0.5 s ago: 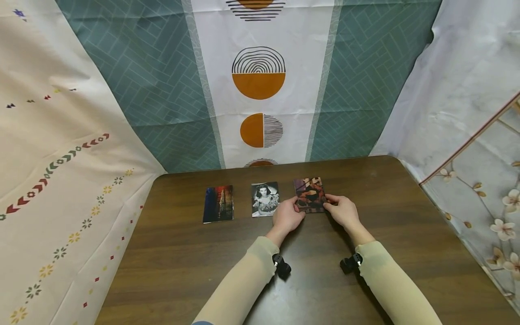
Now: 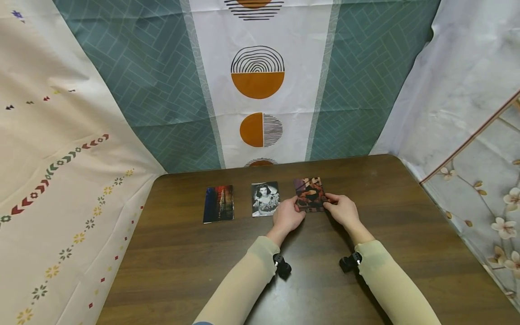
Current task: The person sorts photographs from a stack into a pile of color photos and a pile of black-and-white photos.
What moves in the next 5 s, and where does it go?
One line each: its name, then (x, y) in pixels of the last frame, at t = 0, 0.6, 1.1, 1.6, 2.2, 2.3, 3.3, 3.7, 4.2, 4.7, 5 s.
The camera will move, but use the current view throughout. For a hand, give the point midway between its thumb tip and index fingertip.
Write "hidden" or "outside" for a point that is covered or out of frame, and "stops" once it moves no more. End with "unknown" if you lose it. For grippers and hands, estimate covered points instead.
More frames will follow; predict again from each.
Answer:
left hand: (298, 204) (298, 204) (298, 205) (299, 205) (287, 203) (280, 203) (214, 210) (200, 210) stops
right hand: (324, 198) (324, 198) (323, 198) (324, 198) (319, 194) (312, 193) (243, 205) (230, 208) stops

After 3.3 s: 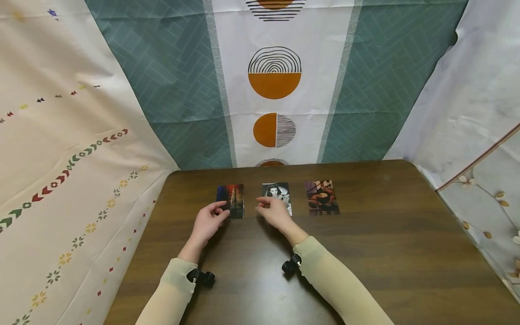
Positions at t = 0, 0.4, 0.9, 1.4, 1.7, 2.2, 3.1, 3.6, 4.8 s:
dark blue and red landscape photo: (230, 200) (230, 200) (229, 201) (229, 202) (229, 202) (229, 201) (230, 203) (230, 201) (248, 196)
left hand: (225, 208) (211, 207) (212, 208) (213, 209) (213, 208) (213, 208) (214, 210) (214, 210) (233, 201)
right hand: (254, 204) (241, 207) (239, 206) (239, 206) (238, 207) (238, 206) (239, 205) (238, 203) (260, 198)

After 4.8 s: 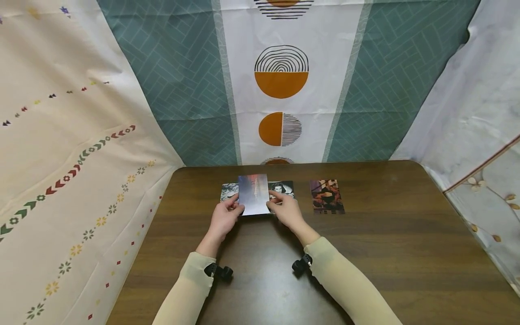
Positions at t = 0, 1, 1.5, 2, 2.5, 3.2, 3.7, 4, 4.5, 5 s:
dark blue and red landscape photo: (253, 195) (304, 195) (322, 195) (327, 195) stops
left hand: (239, 200) (291, 203) (307, 200) (313, 201) stops
right hand: (265, 197) (317, 197) (336, 197) (341, 198) stops

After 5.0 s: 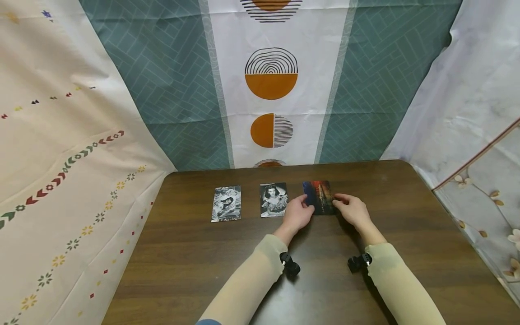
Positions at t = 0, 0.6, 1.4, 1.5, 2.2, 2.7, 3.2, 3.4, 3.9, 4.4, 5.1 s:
left hand: (307, 200) (295, 204) (241, 214) (234, 214) (210, 208) (211, 209) (212, 209) (211, 207) (211, 206) (211, 208) (217, 204)
right hand: (332, 197) (316, 197) (274, 204) (266, 204) (237, 207) (237, 207) (237, 206) (237, 205) (236, 204) (235, 204) (241, 200)

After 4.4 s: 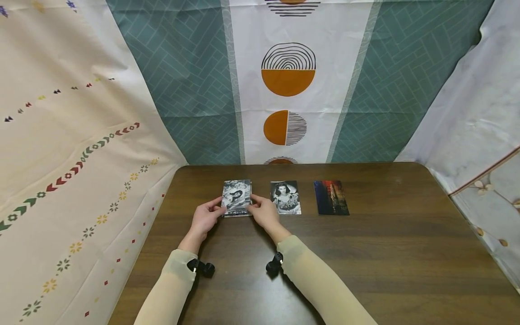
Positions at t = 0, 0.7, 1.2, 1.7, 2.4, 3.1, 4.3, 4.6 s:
light black-and-white photo of a woman: (237, 197) (242, 193) (259, 191) (275, 191) (285, 194) stops
left hand: (222, 203) (228, 200) (244, 198) (261, 198) (269, 199) (272, 203) stops
right hand: (245, 201) (252, 197) (269, 196) (286, 196) (295, 199) stops

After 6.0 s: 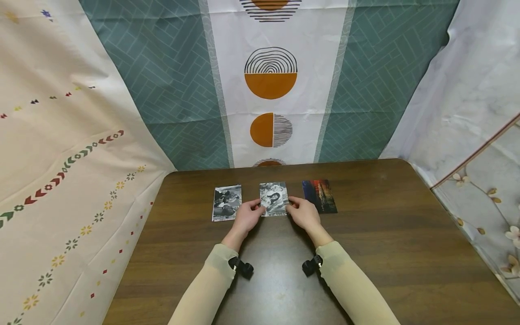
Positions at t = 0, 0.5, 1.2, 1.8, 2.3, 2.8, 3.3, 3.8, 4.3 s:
left hand: (261, 203) (256, 202) (224, 206) (210, 208) (212, 209) (212, 211) (212, 209) (211, 209) (210, 206)
right hand: (285, 202) (286, 200) (265, 200) (239, 206) (237, 207) (236, 208) stops

